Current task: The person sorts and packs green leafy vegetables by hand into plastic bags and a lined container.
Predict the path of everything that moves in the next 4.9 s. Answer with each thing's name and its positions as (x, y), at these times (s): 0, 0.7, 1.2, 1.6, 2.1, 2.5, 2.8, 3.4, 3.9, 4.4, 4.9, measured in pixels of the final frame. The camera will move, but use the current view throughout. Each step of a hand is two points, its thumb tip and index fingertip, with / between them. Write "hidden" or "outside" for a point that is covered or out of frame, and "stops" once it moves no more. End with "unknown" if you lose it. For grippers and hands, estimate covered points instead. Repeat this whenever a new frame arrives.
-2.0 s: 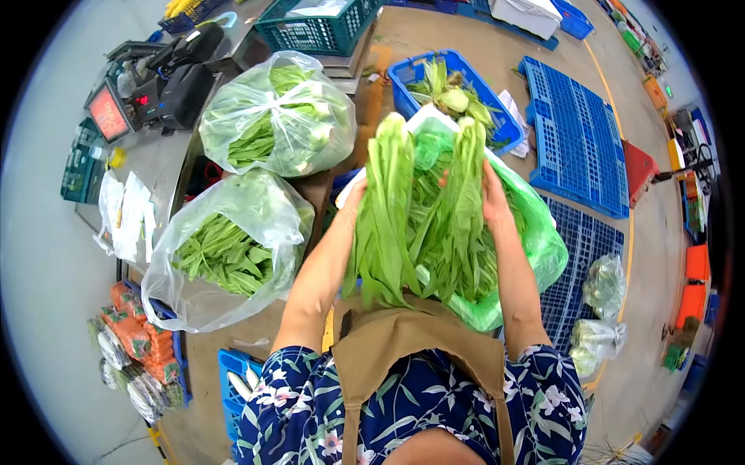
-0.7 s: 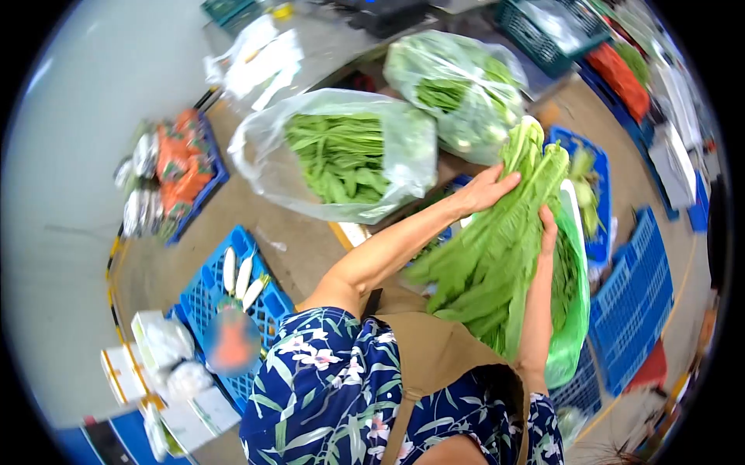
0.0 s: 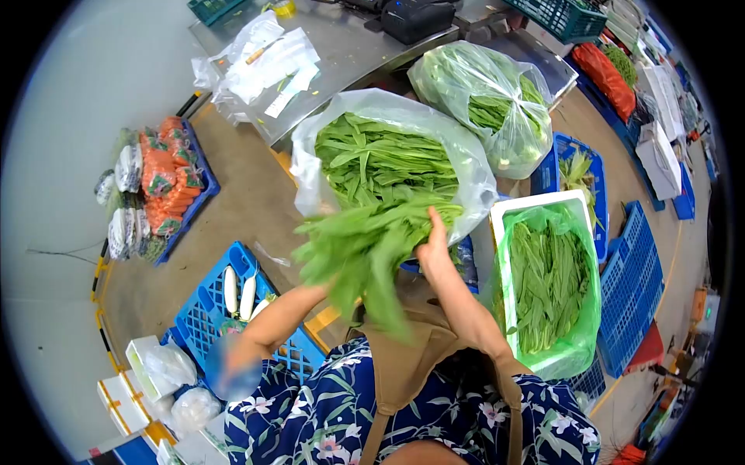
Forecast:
bunch of long green lettuce: (367, 246) (380, 191) (370, 197) (378, 201) stops
single head of long green lettuce: hidden hidden hidden hidden (527, 273) (539, 270) (563, 275) (567, 253) (567, 254) (565, 254) (547, 261)
open clear plastic bag of greens: (393, 163) (382, 172) (380, 174) (393, 181) (385, 184) stops
torn lettuce leaf scrap: hidden hidden hidden hidden hidden hidden hidden hidden hidden (608, 242) (657, 225)
left hand: (369, 261)/(363, 255) (337, 259)/(343, 256) (339, 239)/(342, 238) (353, 243)/(363, 228) (506, 267)/(514, 255) (552, 253)/(544, 238) (600, 254)/(595, 239) (612, 229)/(601, 214) (610, 246)/(599, 224) (599, 250)/(596, 226) (581, 261)/(582, 242)
right hand: (430, 205)/(416, 205) (379, 203)/(380, 171) (377, 208)/(378, 174) (461, 250)/(469, 235) (510, 248)/(533, 235) (551, 264)/(566, 258) (584, 278)/(592, 260) (612, 270)/(612, 265) (607, 243)/(608, 234) (609, 244)/(610, 239) (667, 209)/(671, 199)

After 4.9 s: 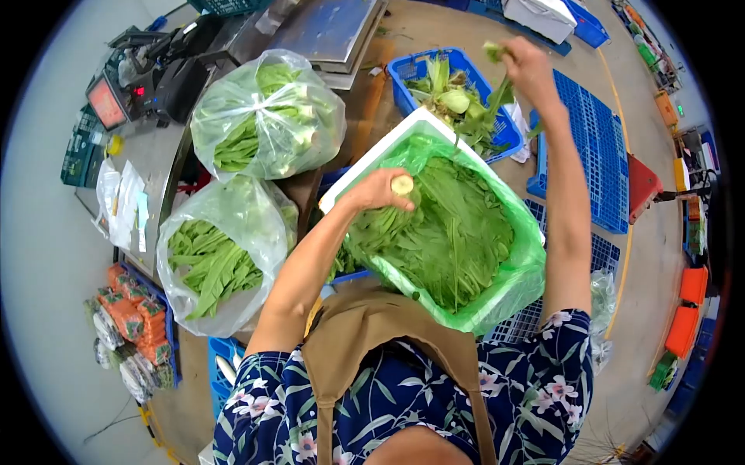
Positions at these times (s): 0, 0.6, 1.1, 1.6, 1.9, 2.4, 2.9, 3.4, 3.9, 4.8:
single head of long green lettuce: (396, 221) (404, 231) (409, 241) (396, 259) (403, 254) (420, 233) (361, 241) (317, 235) (304, 233) (350, 240)
broad loose lettuce leaf: hidden hidden hidden (340, 174) (346, 208) (318, 244) hidden hidden hidden hidden
left hand: (411, 210)/(408, 183) (415, 152)/(389, 157) (389, 177)/(392, 170) (328, 176)/(338, 174) (295, 233)/(302, 229) (308, 270)/(307, 272) (299, 198)/(322, 184) (279, 196)/(300, 186) (276, 191)/(294, 181) (261, 183)/(266, 176)
right hand: (501, 54)/(498, 38) (422, 178)/(405, 181) (412, 188)/(394, 188) (389, 218)/(371, 225) (399, 211)/(380, 220) (417, 194)/(400, 198) (334, 210)/(342, 182) (328, 188)/(336, 148) (299, 261)/(311, 183) (351, 228)/(335, 211)

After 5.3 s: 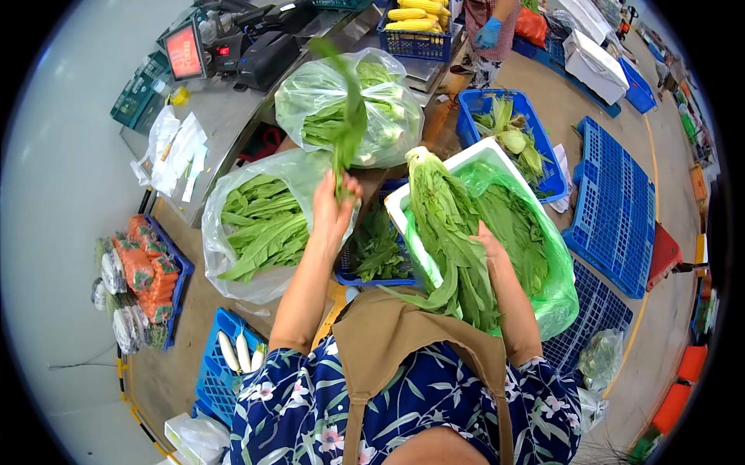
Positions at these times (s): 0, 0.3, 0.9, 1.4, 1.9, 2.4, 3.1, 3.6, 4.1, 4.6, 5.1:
single head of long green lettuce: (448, 232) (459, 234) (431, 246) (455, 247) (350, 244) (246, 214) (256, 210) stops
open clear plastic bag of greens: (274, 224) (274, 224) (274, 224) (274, 224) (274, 224) (252, 211) (262, 209) stops
green plastic box liner: (506, 246) (506, 246) (506, 246) (506, 246) (506, 246) (506, 246) (506, 246) (506, 246) (506, 246) (510, 240) (505, 228)
narrow loose lettuce leaf: (349, 116) (382, 219) hidden hidden hidden hidden hidden hidden hidden hidden hidden
small lettuce leaf piece: hidden hidden (389, 182) (363, 189) hidden hidden hidden hidden hidden hidden hidden
left hand: (331, 170)/(341, 172) (353, 241)/(354, 240) (380, 180)/(379, 175) (343, 176)/(346, 181) (226, 249)/(215, 248) (161, 210)/(164, 211) (182, 277)/(183, 256) (353, 260)/(371, 249) (463, 236)/(462, 232) (477, 150)/(471, 131) (466, 169)/(463, 160)
right hand: (462, 239)/(456, 211) (474, 240)/(478, 213) (446, 248)/(446, 221) (471, 265)/(478, 242) (355, 248)/(356, 219) (238, 191)/(237, 179) (274, 233)/(262, 219) (432, 272)/(436, 260) (508, 311)/(523, 297) (483, 214)/(496, 197) (469, 191)/(476, 174)

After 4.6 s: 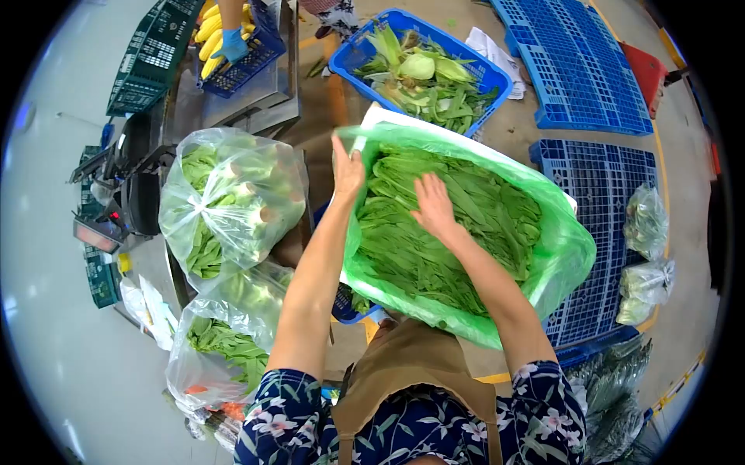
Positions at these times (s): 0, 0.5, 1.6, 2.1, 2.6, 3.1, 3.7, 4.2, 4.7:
pair of long green lettuce heads: (436, 203) (425, 194) (470, 261) (428, 334) (389, 342) (326, 356) (317, 310) (315, 271) (215, 365)
green plastic box liner: (460, 232) (445, 220) (268, 415) stops
left hand: (355, 150)/(334, 132) (353, 190)/(346, 176) (494, 221)/(487, 138) (398, 268)/(453, 175) (344, 380)/(315, 213) (223, 333)/(237, 295) (240, 235)/(265, 204) (166, 369)/(160, 311) (233, 411)/(233, 400)
right hand: (416, 208)/(419, 180) (391, 182)/(387, 156) (526, 249)/(534, 182) (542, 351)/(503, 277) (367, 263)/(362, 168) (293, 267)/(345, 159) (282, 304)/(297, 230) (342, 311)/(333, 257) (207, 364)/(206, 342)

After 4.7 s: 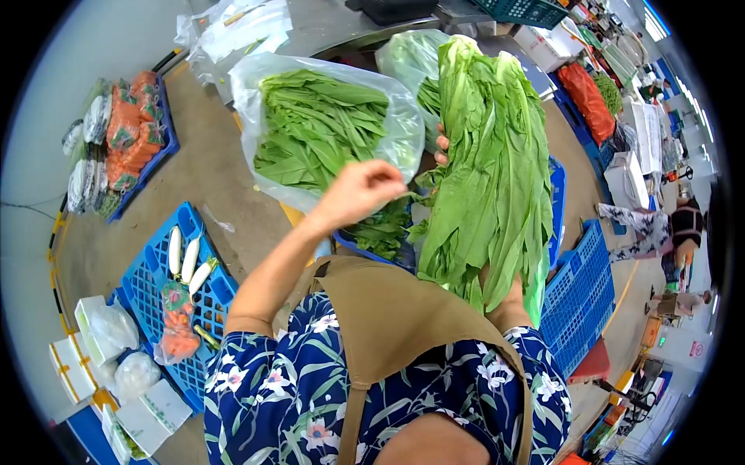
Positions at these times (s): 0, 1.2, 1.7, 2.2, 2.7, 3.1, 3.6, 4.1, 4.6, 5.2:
pair of long green lettuce heads: (489, 169) (515, 176) (542, 197) (553, 210) (557, 219) (557, 221) (557, 226) (527, 254) (512, 273) (516, 273)
crumpled loose lettuce leaves: hidden hidden (497, 188) (496, 190) (487, 172) (485, 162) (458, 138) (457, 94) (411, 198) hidden
left hand: (402, 189)/(400, 181) (441, 189)/(436, 192) (499, 214)/(499, 202) (501, 213)/(498, 216) (509, 201)/(501, 183) (504, 188)/(503, 180) (457, 106)/(462, 102) (433, 48)/(436, 42) (434, 185)/(439, 183) (492, 212)/(492, 200)
right hand: (503, 166)/(469, 143) (530, 129)/(499, 111) (566, 162)/(536, 140) (576, 187)/(543, 160) (572, 194)/(546, 164) (569, 199)/(541, 171) (561, 214)/(535, 183) (522, 230)/(510, 209) (511, 250)/(519, 236) (515, 270)/(528, 255)

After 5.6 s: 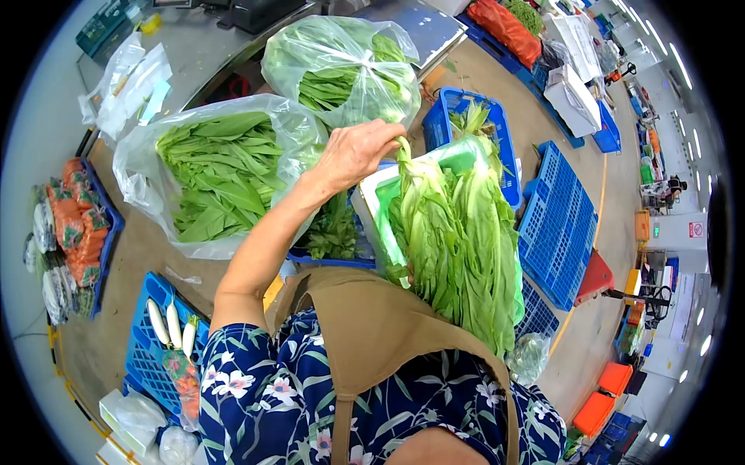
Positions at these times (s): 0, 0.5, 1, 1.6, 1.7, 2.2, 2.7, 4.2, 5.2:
pair of long green lettuce heads: (456, 244) (468, 248) (410, 211) (381, 192) (382, 182) (373, 171) (350, 161) (186, 182) (194, 188)
open clear plastic bag of greens: (221, 174) (221, 174) (221, 174) (221, 174) (221, 174) (221, 174) (221, 174) (204, 183) (229, 181)
small lettuce leaf piece: (403, 151) (377, 187) hidden hidden hidden hidden hidden hidden hidden
left hand: (395, 144)/(399, 133) (362, 194)/(359, 188) (376, 162)/(390, 159) (315, 151)/(352, 137) (325, 141)/(358, 131) (382, 80)/(367, 79) (163, 175)/(116, 169) (101, 189)/(110, 185) (185, 219)/(181, 214)
right hand: (466, 249)/(479, 225) (465, 253)/(475, 225) (417, 222)/(433, 162) (460, 140)/(451, 130) (452, 142)/(441, 122) (389, 143)/(376, 131) (375, 161)/(352, 123) (231, 162)/(227, 133) (216, 213)/(226, 208)

